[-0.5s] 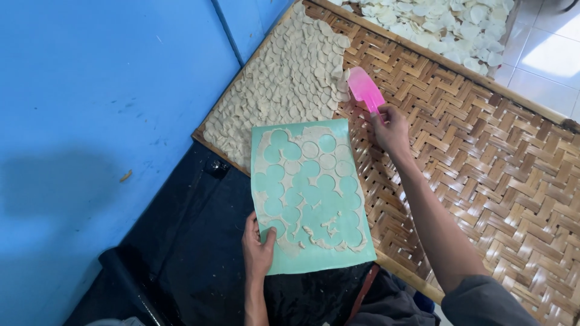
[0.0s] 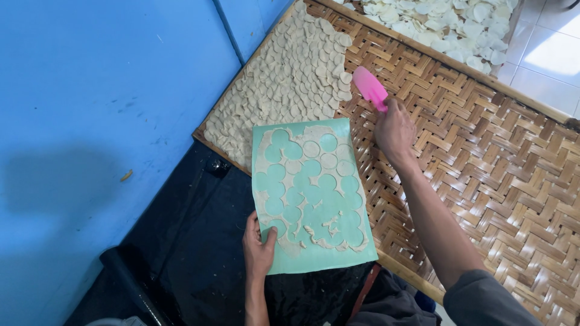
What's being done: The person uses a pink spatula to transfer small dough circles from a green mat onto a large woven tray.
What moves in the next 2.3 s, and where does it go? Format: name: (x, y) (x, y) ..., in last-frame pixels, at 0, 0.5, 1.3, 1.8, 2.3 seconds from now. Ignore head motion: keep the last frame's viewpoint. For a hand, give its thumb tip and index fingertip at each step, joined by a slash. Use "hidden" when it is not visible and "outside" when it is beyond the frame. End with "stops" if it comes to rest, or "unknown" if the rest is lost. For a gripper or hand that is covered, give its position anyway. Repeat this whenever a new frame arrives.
pink spatula: (371, 89) (340, 149) (339, 152) (333, 155) (328, 156)
small dough circle: (312, 149) (312, 149) (312, 149) (307, 145) (302, 141)
right hand: (381, 110)/(388, 103) (360, 172)/(362, 163) (357, 176)/(359, 164) (351, 177)/(353, 168) (349, 175)/(344, 177)

